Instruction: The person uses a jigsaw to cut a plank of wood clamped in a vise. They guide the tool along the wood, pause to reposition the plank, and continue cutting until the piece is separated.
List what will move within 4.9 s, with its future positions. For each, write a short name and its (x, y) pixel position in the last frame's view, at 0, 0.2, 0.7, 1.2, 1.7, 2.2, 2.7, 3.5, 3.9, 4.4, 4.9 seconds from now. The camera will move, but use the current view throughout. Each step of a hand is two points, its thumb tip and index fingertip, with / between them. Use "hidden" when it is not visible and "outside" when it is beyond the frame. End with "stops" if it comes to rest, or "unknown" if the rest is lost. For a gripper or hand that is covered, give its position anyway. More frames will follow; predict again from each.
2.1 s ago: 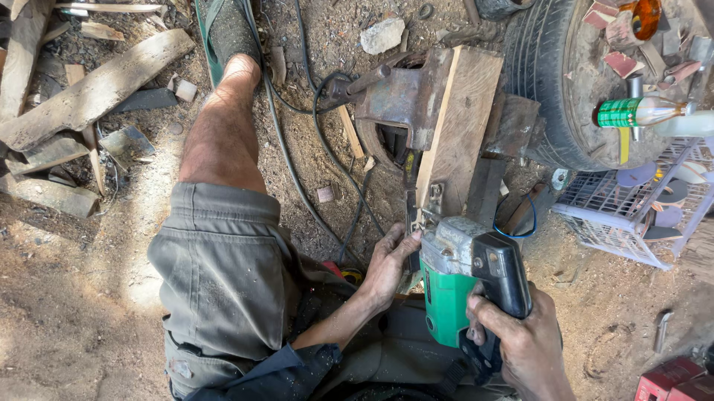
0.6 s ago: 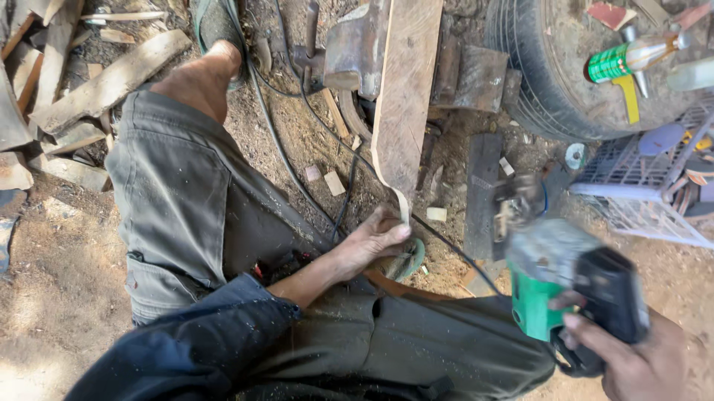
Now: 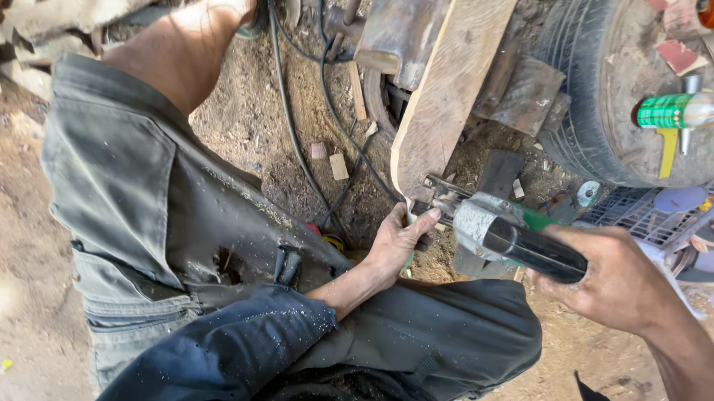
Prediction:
green and black jigsaw: (504, 232) (506, 221) (498, 210) (501, 206) (501, 207) (499, 206) (494, 218) (491, 215) stops
left hand: (436, 213)/(427, 209) (437, 213)/(418, 199) (431, 209)/(419, 198) (433, 213)/(421, 199) (434, 216)/(420, 201) (431, 218)/(422, 201) (422, 218)/(422, 206) (420, 213)/(417, 216) stops
right hand: (536, 285)/(533, 253) (550, 272)/(546, 247) (548, 255)/(544, 231) (550, 254)/(540, 222) (552, 250)/(544, 229) (557, 246)/(559, 232) (552, 252)/(531, 229) (551, 246)/(523, 218) (543, 250)/(522, 219) (539, 251)/(517, 216) (533, 252)/(518, 221)

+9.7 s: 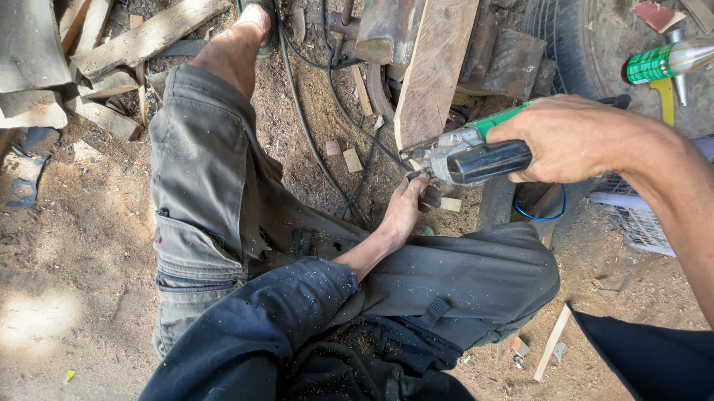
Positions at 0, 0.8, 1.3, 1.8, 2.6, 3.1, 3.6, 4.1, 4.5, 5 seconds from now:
left hand: (423, 176)/(431, 180) (423, 175)/(432, 188) (423, 176)/(431, 185) (428, 174)/(432, 187) (426, 173)/(432, 208) (424, 174)/(434, 211) (423, 175)/(433, 207) (425, 174)/(426, 210) stops
right hand: (514, 182)/(515, 161) (519, 181)/(511, 169) (519, 185)/(505, 167) (512, 188)/(504, 172) (506, 190)/(512, 169) (503, 192)/(504, 167) (504, 193)/(505, 172) stops

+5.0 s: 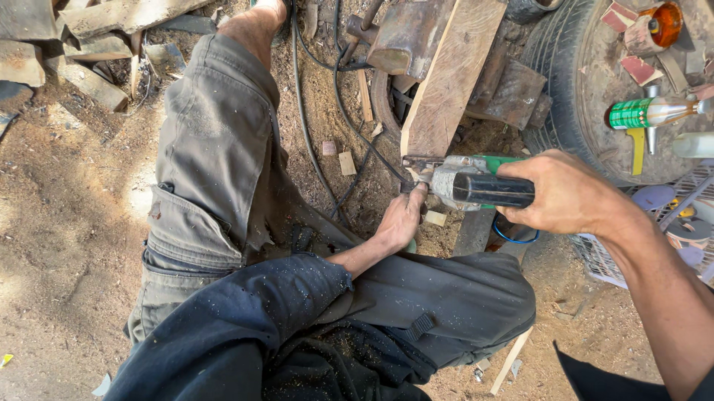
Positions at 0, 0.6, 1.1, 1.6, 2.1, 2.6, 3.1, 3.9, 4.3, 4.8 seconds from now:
green and black jigsaw: (476, 183) (474, 184) (474, 184) (475, 184) (471, 187) (470, 187) (469, 192) (456, 238) (496, 252) (488, 194)
left hand: (421, 184)/(413, 220) (419, 182)/(419, 217) (420, 182)/(413, 221) (421, 182)/(414, 218) (423, 186)/(421, 196) (426, 189)/(417, 192) (434, 199)/(416, 184) (340, 186)/(335, 180) (394, 133)/(375, 135) (424, 168)/(399, 131)
right hand: (500, 214)/(502, 190) (496, 214)/(499, 196) (494, 215)/(496, 197) (495, 216)/(497, 200) (498, 221)/(495, 205) (495, 218)/(493, 200) (492, 221)/(494, 200) (473, 282)/(474, 267) (497, 282)/(502, 281) (500, 233)/(507, 220)

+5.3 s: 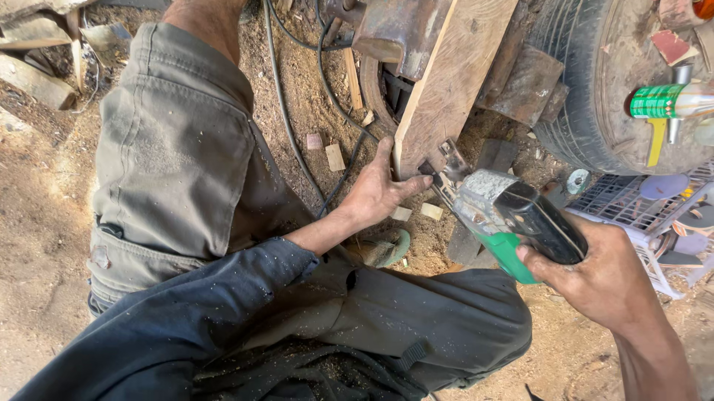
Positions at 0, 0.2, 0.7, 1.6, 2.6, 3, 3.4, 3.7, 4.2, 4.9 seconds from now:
green and black jigsaw: (508, 217) (505, 218) (501, 219) (501, 218) (498, 209) (499, 209) (499, 208) (498, 208) stops
left hand: (428, 182)/(392, 138) (428, 181)/(402, 146) (426, 178)/(399, 149) (423, 178)/(398, 155) (420, 179)/(399, 163) (418, 181)/(397, 162) (423, 187)/(398, 159) (423, 185)/(399, 161) (420, 184)/(399, 166) (419, 182)/(401, 169)
right hand: (518, 254)/(526, 245) (519, 253)/(526, 247) (514, 254)/(516, 250) (513, 251)/(520, 250) (512, 243)/(519, 229) (513, 244)/(520, 226) (513, 245)/(520, 230) (513, 247)/(518, 227) (508, 244)/(517, 230) (507, 246)/(515, 230)

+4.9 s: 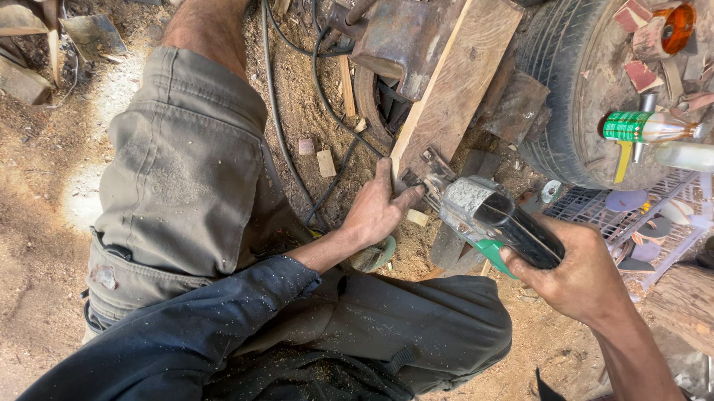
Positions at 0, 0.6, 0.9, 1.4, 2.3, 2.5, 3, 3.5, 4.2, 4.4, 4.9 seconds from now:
green and black jigsaw: (491, 221) (490, 221) (489, 219) (488, 222) (480, 224) (479, 224) (476, 230) (475, 243) (469, 236) stops
left hand: (418, 191)/(399, 176) (421, 192)/(399, 171) (417, 191)/(397, 178) (416, 178)/(396, 167) (416, 176)/(391, 160) (414, 175)/(391, 162) (413, 174)/(391, 157) (420, 175)/(406, 153) (417, 171)/(404, 165) stops
right hand: (504, 258)/(511, 242) (504, 258)/(509, 239) (502, 258)/(510, 249) (497, 258)/(502, 246) (490, 257)/(494, 256) (486, 256)/(491, 258) (483, 257)/(487, 258) (475, 263)/(475, 262) (472, 265)/(475, 268) stops

